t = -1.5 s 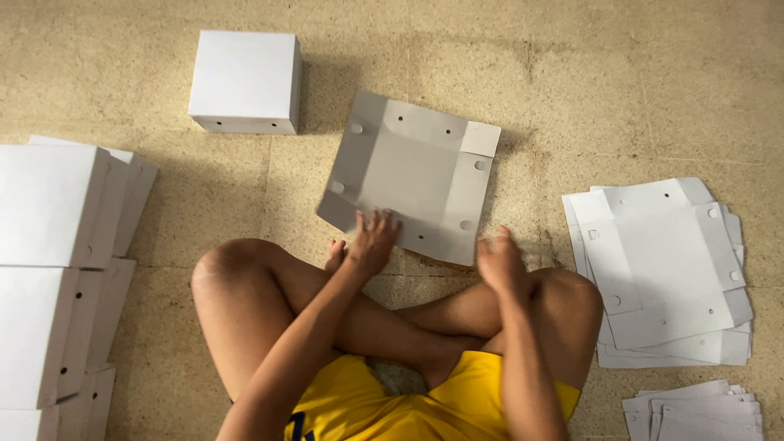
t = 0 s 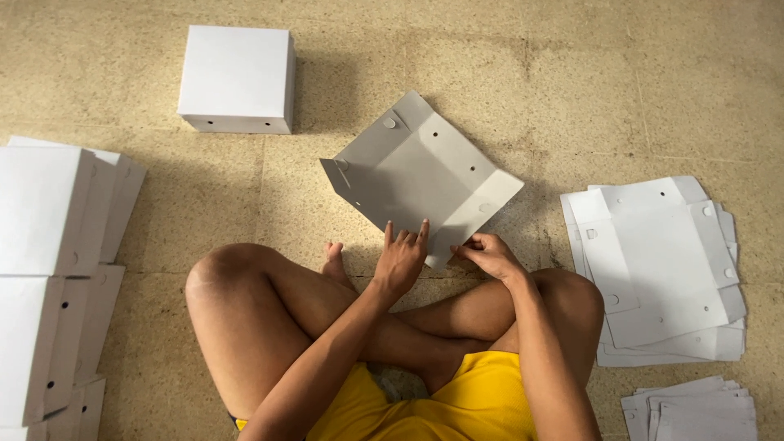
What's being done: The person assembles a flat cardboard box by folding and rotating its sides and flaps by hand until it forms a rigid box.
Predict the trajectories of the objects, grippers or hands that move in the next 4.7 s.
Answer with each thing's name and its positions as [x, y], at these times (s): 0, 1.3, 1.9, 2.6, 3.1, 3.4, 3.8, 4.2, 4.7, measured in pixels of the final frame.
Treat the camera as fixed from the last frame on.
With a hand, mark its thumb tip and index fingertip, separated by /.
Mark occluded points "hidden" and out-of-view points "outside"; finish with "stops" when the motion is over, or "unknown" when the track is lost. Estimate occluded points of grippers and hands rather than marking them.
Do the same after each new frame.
grey and white cardboard box blank: [419, 179] [412, 182] [419, 184] [431, 192] [431, 186] [431, 178] [435, 177] [428, 184] [429, 189]
left hand: [416, 251]/[423, 224] [398, 242]/[400, 236] [391, 223]/[370, 209] [381, 218]/[371, 208] [419, 246]/[376, 199] [404, 263]/[383, 198] [407, 227]/[389, 210] [407, 243]/[393, 222] [407, 246]/[394, 230]
right hand: [450, 248]/[456, 250] [498, 223]/[519, 198] [473, 227]/[496, 209] [489, 218]/[490, 227] [484, 225]/[504, 202] [454, 258]/[491, 199] [468, 230]/[483, 208] [467, 234]/[474, 213] [467, 238]/[474, 219]

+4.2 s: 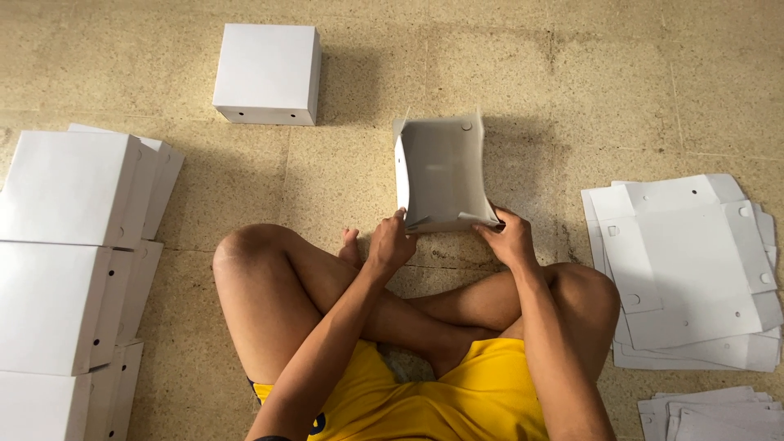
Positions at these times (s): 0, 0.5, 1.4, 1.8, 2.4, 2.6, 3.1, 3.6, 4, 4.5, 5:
grey and white cardboard box blank: [441, 175] [441, 180] [439, 176] [428, 180] [426, 179] [423, 178] [423, 175] [416, 176] [412, 167] [409, 169] [411, 179]
left hand: [418, 232]/[405, 212] [417, 234]/[406, 219] [412, 232]/[402, 217] [408, 261]/[419, 249] [416, 258]/[432, 245] [427, 253]/[435, 248] [430, 247]/[429, 242] [433, 263]/[445, 230] [433, 255]/[436, 238] [431, 250]/[435, 234] [415, 269]/[422, 261]
right hand: [476, 225]/[485, 205] [475, 229]/[484, 211] [478, 230]/[485, 216] [492, 229]/[501, 199] [487, 228]/[494, 202] [484, 230]/[494, 201] [480, 223]/[492, 211] [473, 228]/[479, 231] [451, 228]/[451, 227] [444, 224]/[449, 220] [481, 223]/[500, 210]

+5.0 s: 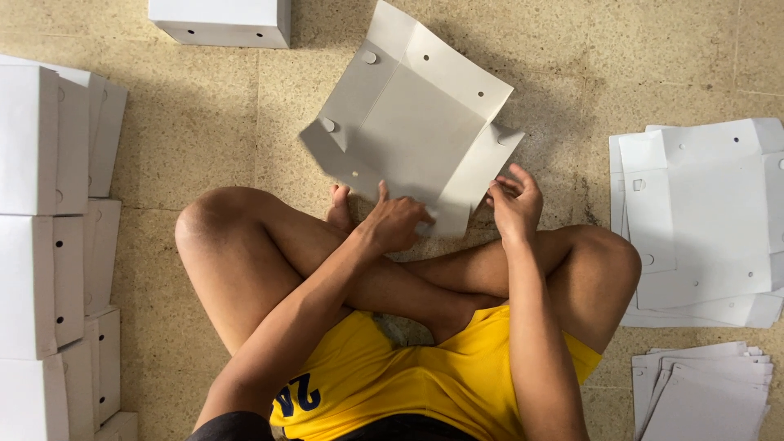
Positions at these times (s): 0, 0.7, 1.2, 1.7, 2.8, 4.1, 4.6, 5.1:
grey and white cardboard box blank: [414, 129] [417, 123] [439, 123] [447, 114] [449, 113] [453, 111] [455, 114] [450, 118]
left hand: [416, 234]/[424, 225] [445, 232]/[414, 196] [383, 185]/[389, 183] [380, 162]/[386, 160] [401, 171]/[406, 141] [422, 175]/[403, 172] [425, 180]/[407, 140] [400, 200]/[398, 164]
right hand: [493, 185]/[515, 168] [527, 144]/[525, 136] [525, 145]/[530, 136] [514, 149]/[515, 147] [488, 179]/[483, 156] [469, 173]/[512, 150] [493, 154]/[550, 137] [510, 170]/[526, 168]

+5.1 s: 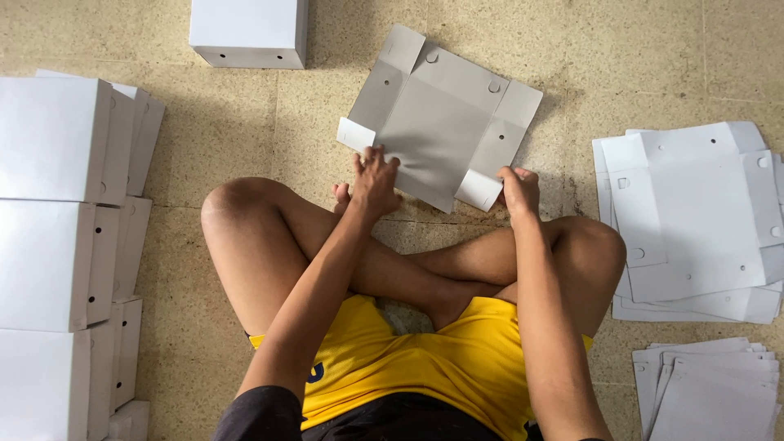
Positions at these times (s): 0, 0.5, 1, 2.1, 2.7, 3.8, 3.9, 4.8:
grey and white cardboard box blank: [439, 125] [454, 116] [434, 110] [421, 108] [420, 123] [422, 108] [423, 116] [427, 102]
left hand: [396, 198]/[394, 166] [405, 187]/[419, 136] [393, 187]/[404, 175] [433, 196]/[412, 158] [394, 188]/[404, 142] [402, 165]/[390, 165] [397, 165]/[387, 166] [362, 138]/[342, 117]
right hand: [497, 171]/[513, 170] [479, 176]/[487, 178] [513, 169]/[515, 131] [452, 180]/[442, 160] [475, 184]/[518, 159] [535, 176]/[538, 117] [533, 169]/[545, 117] [489, 156]/[511, 127]

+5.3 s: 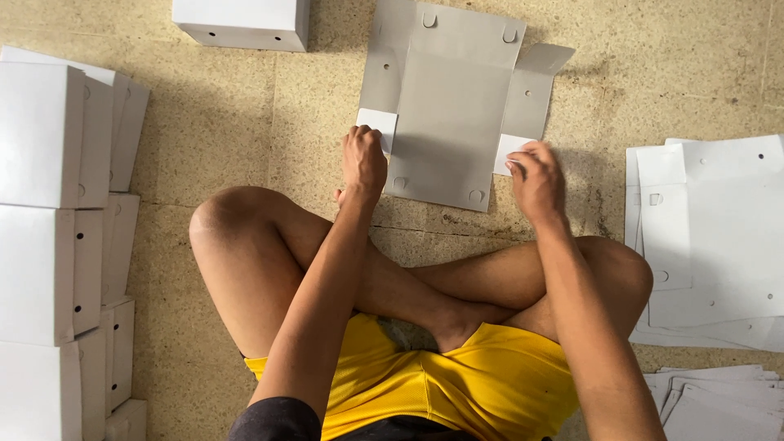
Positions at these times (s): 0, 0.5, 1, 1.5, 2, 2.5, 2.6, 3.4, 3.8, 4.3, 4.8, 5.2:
grey and white cardboard box blank: [453, 108] [454, 108] [447, 104] [452, 89] [458, 89] [471, 123] [470, 129] [462, 137] [463, 129] [437, 123] [445, 103] [446, 105]
left hand: [375, 144]/[381, 141] [392, 222]/[382, 146] [397, 183]/[383, 149] [399, 134]/[392, 118] [407, 150]/[389, 105] [405, 185]/[416, 184] [387, 196]/[400, 187] [455, 252]/[443, 201] [427, 230]/[430, 204] [388, 187]/[380, 183] [410, 173]/[416, 139] [433, 197]/[429, 173]
right hand: [510, 165]/[511, 160] [491, 220]/[505, 160] [489, 187]/[497, 158] [479, 152]/[520, 117] [495, 161]/[551, 118] [492, 208]/[506, 219] [486, 213]/[494, 220] [558, 156]/[564, 143] [559, 175]/[579, 158] [497, 204]/[517, 174] [499, 161]/[500, 146] [479, 185]/[459, 173]

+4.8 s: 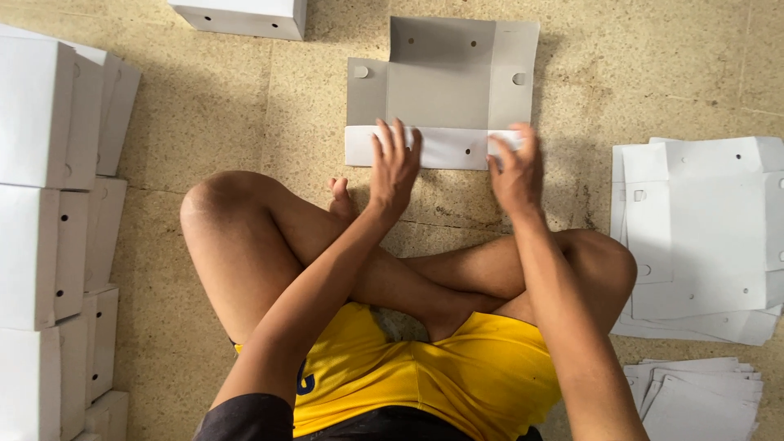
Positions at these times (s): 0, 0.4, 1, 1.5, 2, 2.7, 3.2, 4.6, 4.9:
grey and white cardboard box blank: [439, 96] [440, 98] [443, 117] [455, 128] [446, 128] [445, 129] [431, 115] [434, 123] [442, 127]
left hand: [401, 165]/[409, 130] [424, 189]/[420, 166] [398, 185]/[415, 141] [382, 173]/[391, 168] [421, 215]/[433, 212] [445, 217]/[435, 214] [397, 180]/[398, 171] [393, 174]/[385, 163] [374, 154]/[374, 147]
right hand: [490, 155]/[491, 140] [470, 178]/[450, 166] [504, 191]/[531, 164] [534, 174]/[537, 177] [502, 180]/[509, 177] [496, 182]/[503, 172] [509, 172]/[512, 172] [473, 173]/[520, 139] [502, 162]/[504, 162]

